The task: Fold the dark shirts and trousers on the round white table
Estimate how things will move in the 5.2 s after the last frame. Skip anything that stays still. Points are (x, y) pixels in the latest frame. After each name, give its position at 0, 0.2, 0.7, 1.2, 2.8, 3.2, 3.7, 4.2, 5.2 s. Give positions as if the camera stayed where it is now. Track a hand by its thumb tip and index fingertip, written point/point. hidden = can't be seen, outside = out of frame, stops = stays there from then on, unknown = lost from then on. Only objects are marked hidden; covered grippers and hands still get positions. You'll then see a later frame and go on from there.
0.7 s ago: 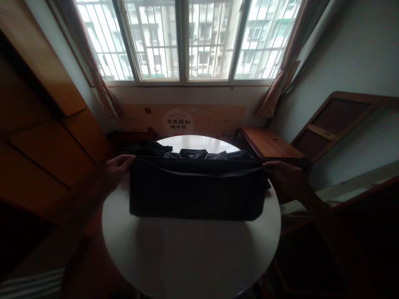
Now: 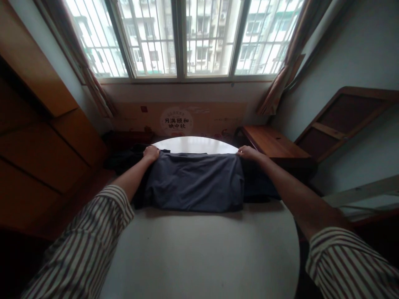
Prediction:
grey-blue shirt with dark trim: (195, 181) (196, 183) (197, 183) (195, 181) (207, 247) (207, 218) (203, 220) stops
left hand: (160, 149)/(158, 150) (178, 155)/(179, 154) (185, 157)/(185, 154) (180, 207)/(183, 195) (149, 182)/(150, 178) (162, 176)/(161, 173) (179, 198)/(182, 187) (158, 208)/(160, 196) (177, 200)/(176, 179)
right hand: (234, 152)/(238, 156) (220, 157)/(219, 157) (215, 159)/(218, 155) (232, 217)/(223, 207) unknown

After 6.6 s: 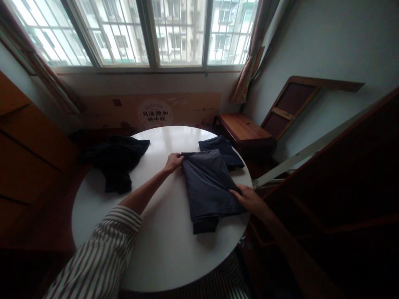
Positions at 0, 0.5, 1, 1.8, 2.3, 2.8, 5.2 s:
grey-blue shirt with dark trim: (211, 187) (207, 189) (194, 206) (187, 205) (184, 176) (184, 176) (214, 152)
left hand: (187, 158)/(185, 162) (196, 197)/(189, 176) (177, 198)/(169, 182) (172, 198)/(174, 189) (173, 165)/(168, 160) (167, 180)/(162, 168) (218, 162)/(220, 165)
right hand: (230, 190)/(228, 192) (222, 197)/(223, 185) (209, 189)/(215, 180) (209, 185)/(214, 172) unknown

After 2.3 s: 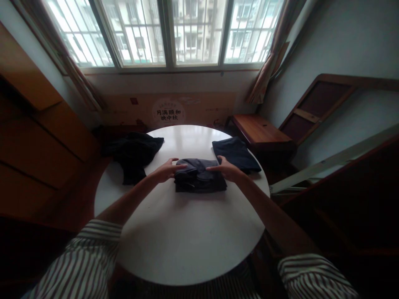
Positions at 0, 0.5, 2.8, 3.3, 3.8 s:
grey-blue shirt with dark trim: (199, 175) (199, 175) (230, 153) stops
left hand: (187, 164)/(181, 158) (180, 177)/(175, 166) (232, 164)/(234, 167) (238, 172)/(234, 176) (233, 173)/(237, 164)

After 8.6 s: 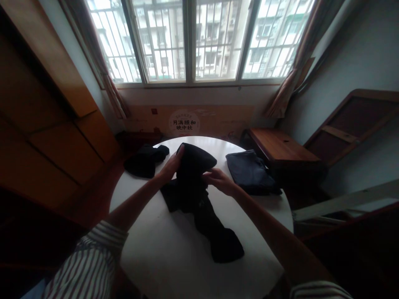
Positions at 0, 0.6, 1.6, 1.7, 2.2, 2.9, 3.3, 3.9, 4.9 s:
black polo shirt: (196, 198) (199, 199) (210, 203) (210, 204) (208, 224) (201, 217) (201, 200) (194, 196) (196, 201)
left hand: (185, 148)/(189, 154) (205, 211)/(196, 219) (184, 193)/(187, 182) (191, 201)/(193, 194) (202, 187)/(199, 165) (190, 169)/(192, 158) (173, 166)/(173, 162) (183, 196)/(186, 189) (177, 174)/(169, 169)
right hand: (203, 179)/(199, 176) (191, 177)/(191, 173) (237, 180)/(235, 173) (231, 174)/(228, 173) (219, 173)/(226, 178) (213, 191)/(210, 181) (229, 167)/(225, 161) (202, 199)/(206, 198) (235, 181)/(241, 178)

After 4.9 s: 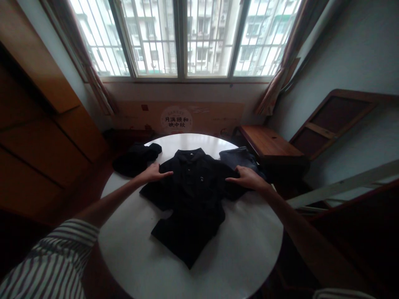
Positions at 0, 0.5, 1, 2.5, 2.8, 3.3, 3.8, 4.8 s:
black polo shirt: (190, 199) (195, 176) (195, 173) (186, 192) (193, 201) (192, 206) (195, 200) (193, 215)
left hand: (171, 172)/(162, 167) (152, 139)/(155, 136) (185, 175)/(193, 165) (183, 214)/(178, 200) (173, 212)/(173, 197) (159, 178)/(159, 175) (191, 151)/(191, 145) (169, 171)/(171, 168)
right hand: (229, 178)/(234, 174) (253, 138)/(250, 138) (202, 187)/(207, 188) (191, 215)/(191, 212) (218, 203)/(219, 196) (239, 194)/(241, 193) (204, 156)/(209, 145) (228, 164)/(218, 158)

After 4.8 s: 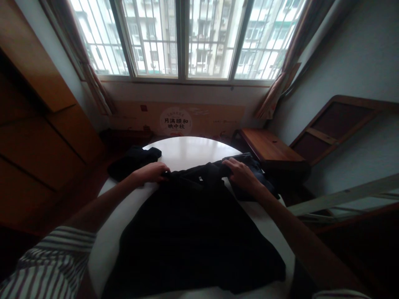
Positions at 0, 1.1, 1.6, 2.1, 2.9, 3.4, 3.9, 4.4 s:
black polo shirt: (195, 228) (191, 211) (191, 211) (192, 218) (195, 211) (196, 211) (199, 211) (201, 211)
left hand: (168, 178)/(171, 176) (168, 224)/(171, 201) (121, 279)/(146, 268) (89, 293)/(113, 287) (188, 148)/(187, 145) (182, 151)/(182, 147) (184, 151)/(183, 140) (192, 154)/(190, 151)
right hand: (232, 172)/(221, 166) (212, 266)/(206, 226) (268, 278)/(242, 263) (302, 292)/(270, 282) (196, 175)/(192, 171) (195, 174)/(193, 173) (209, 158)/(207, 155) unknown

